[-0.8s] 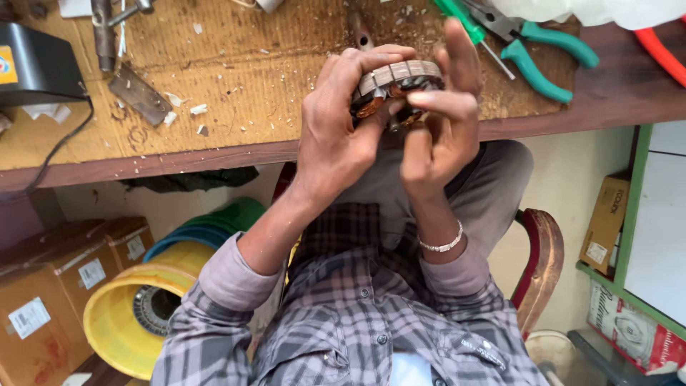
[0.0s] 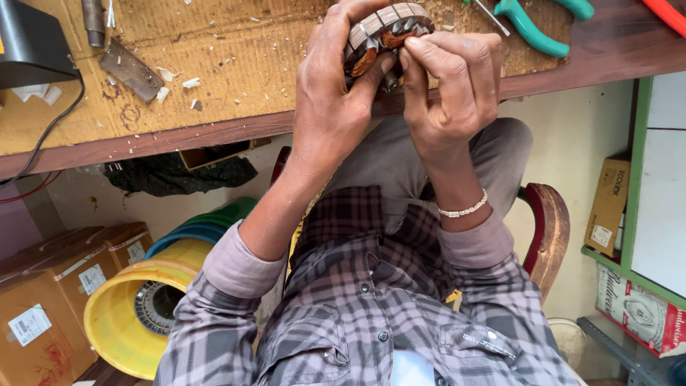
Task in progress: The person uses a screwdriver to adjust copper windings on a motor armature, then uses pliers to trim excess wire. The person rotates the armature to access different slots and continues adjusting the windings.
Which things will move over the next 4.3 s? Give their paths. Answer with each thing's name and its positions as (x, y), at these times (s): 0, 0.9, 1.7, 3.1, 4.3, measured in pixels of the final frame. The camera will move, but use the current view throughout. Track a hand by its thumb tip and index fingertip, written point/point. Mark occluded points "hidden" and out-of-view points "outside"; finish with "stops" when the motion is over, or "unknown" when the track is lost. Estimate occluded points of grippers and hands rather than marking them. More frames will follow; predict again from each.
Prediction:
left hand: (387, 60)/(376, 13) (384, 63)/outside (383, 67)/outside (387, 68)/outside (394, 59)/(378, 24)
right hand: (399, 46)/(414, 40) (401, 50)/(424, 58) (396, 51)/(415, 53) (415, 72)/(438, 49) (446, 22)/(459, 9)

